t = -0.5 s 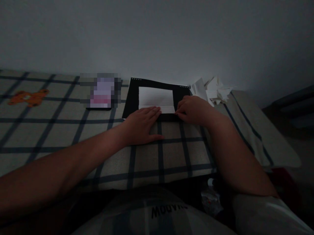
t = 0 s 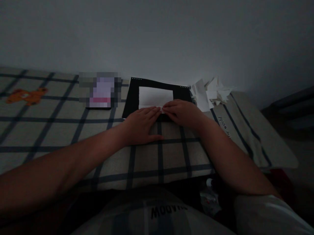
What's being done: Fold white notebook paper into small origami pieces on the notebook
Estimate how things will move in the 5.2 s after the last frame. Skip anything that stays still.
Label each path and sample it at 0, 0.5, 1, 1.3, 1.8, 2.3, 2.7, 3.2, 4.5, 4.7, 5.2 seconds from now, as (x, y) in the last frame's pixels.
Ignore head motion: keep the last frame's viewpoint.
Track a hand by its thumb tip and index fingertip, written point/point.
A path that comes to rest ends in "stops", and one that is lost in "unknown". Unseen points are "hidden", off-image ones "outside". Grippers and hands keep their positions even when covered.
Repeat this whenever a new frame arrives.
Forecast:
white folded sheet of paper: (156, 100) (155, 101) (155, 102) (155, 101) (155, 102) (156, 101) (157, 100) (156, 103) (156, 113) (156, 113) (156, 110)
left hand: (164, 137)/(161, 111) (164, 138)/(160, 112) (164, 134)/(160, 111) (162, 132)/(156, 111) (157, 128)/(142, 118) (152, 117)/(142, 112) (160, 127)/(159, 112) (158, 122)/(154, 111) (149, 112)/(152, 106) (150, 112)/(153, 107) (155, 122)/(153, 108)
right hand: (167, 111)/(163, 110) (166, 112)/(162, 112) (165, 111)/(163, 112) (165, 110)/(163, 111) (165, 110)/(164, 112) (165, 111)/(163, 113) (165, 111)/(162, 111) (164, 113)/(161, 107) (166, 114)/(161, 112) (166, 113)/(160, 111) (164, 119)/(160, 108)

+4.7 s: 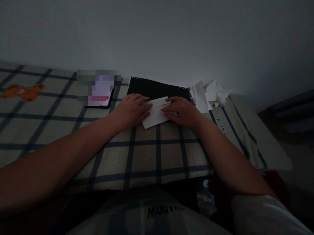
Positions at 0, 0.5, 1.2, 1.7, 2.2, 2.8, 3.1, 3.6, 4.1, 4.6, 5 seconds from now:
white folded sheet of paper: (155, 113) (156, 110) (157, 107) (156, 108) (156, 108) (157, 108) (156, 107) (155, 106) (154, 106) (154, 104) (156, 106)
left hand: (149, 112)/(152, 107) (154, 122)/(153, 108) (152, 113)/(151, 113) (148, 116)/(146, 120) (143, 117)/(140, 119) (146, 109)/(149, 107) (147, 109)/(152, 107) (161, 131)/(160, 114) (160, 130)/(157, 112) (149, 114)/(150, 107) (150, 111)/(151, 109)
right hand: (165, 114)/(159, 111) (163, 119)/(159, 109) (166, 115)/(162, 116) (168, 115)/(165, 118) (169, 115)/(165, 117) (167, 110)/(165, 111) (166, 109)/(165, 112) (166, 111)/(160, 109) (165, 111)/(159, 107) (163, 113)/(162, 114) (163, 114)/(159, 116)

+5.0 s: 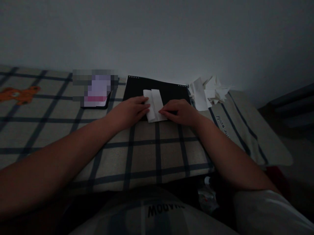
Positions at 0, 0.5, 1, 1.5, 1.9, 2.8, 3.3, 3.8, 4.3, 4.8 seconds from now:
left hand: (148, 110)/(149, 108) (151, 113)/(153, 105) (153, 114)/(155, 104) (155, 112)/(156, 104) (155, 113)/(156, 105) (152, 109)/(155, 103) (153, 110)/(154, 105) (149, 107)/(152, 100) (150, 106)/(153, 99) (149, 100)/(151, 99)
right hand: (162, 113)/(158, 115) (160, 113)/(155, 103) (160, 113)/(154, 103) (160, 113)/(154, 102) (160, 112)/(153, 102) (158, 112)/(154, 106) stops

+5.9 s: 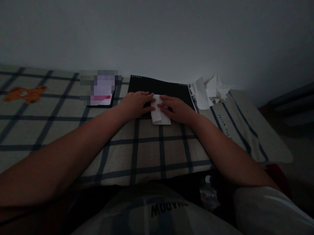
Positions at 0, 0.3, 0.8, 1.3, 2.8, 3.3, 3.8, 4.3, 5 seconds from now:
left hand: (153, 107)/(155, 99) (153, 110)/(155, 98) (155, 111)/(156, 103) (156, 111)/(158, 102) (156, 109)/(158, 102) (154, 107)/(155, 101) (155, 109)/(157, 103) (155, 108)/(158, 103) (158, 106)/(158, 107)
right hand: (161, 110)/(157, 108) (162, 110)/(157, 107) (162, 111)/(156, 103) (161, 111)/(157, 102) (160, 109)/(157, 99) (162, 107)/(159, 98) stops

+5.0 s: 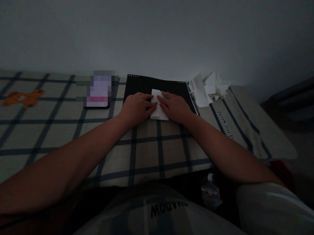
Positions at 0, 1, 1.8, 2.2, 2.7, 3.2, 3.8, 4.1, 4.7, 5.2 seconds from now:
left hand: (156, 105)/(156, 106) (154, 119)/(158, 111) (150, 120)/(153, 118) (151, 119)/(154, 118) (149, 107)/(153, 105) (151, 104)/(153, 106) (152, 110)/(152, 108) (153, 111)/(152, 108) (151, 112)/(152, 109) (150, 113)/(151, 109)
right hand: (161, 104)/(157, 97) (161, 104)/(157, 96) (159, 105)/(158, 96) (159, 107)/(153, 102) (158, 108)/(152, 103) (159, 108)/(152, 103) (158, 109)/(153, 103) stops

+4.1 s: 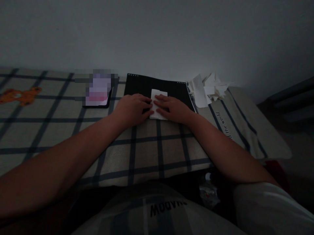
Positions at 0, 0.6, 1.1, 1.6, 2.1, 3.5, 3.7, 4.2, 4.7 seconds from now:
left hand: (152, 111)/(151, 108) (151, 112)/(152, 109) (150, 112)/(151, 109) (151, 116)/(151, 108) (151, 108)/(152, 109) (152, 103)/(153, 94) (151, 104)/(153, 96) (151, 110)/(151, 98) (152, 112)/(152, 106)

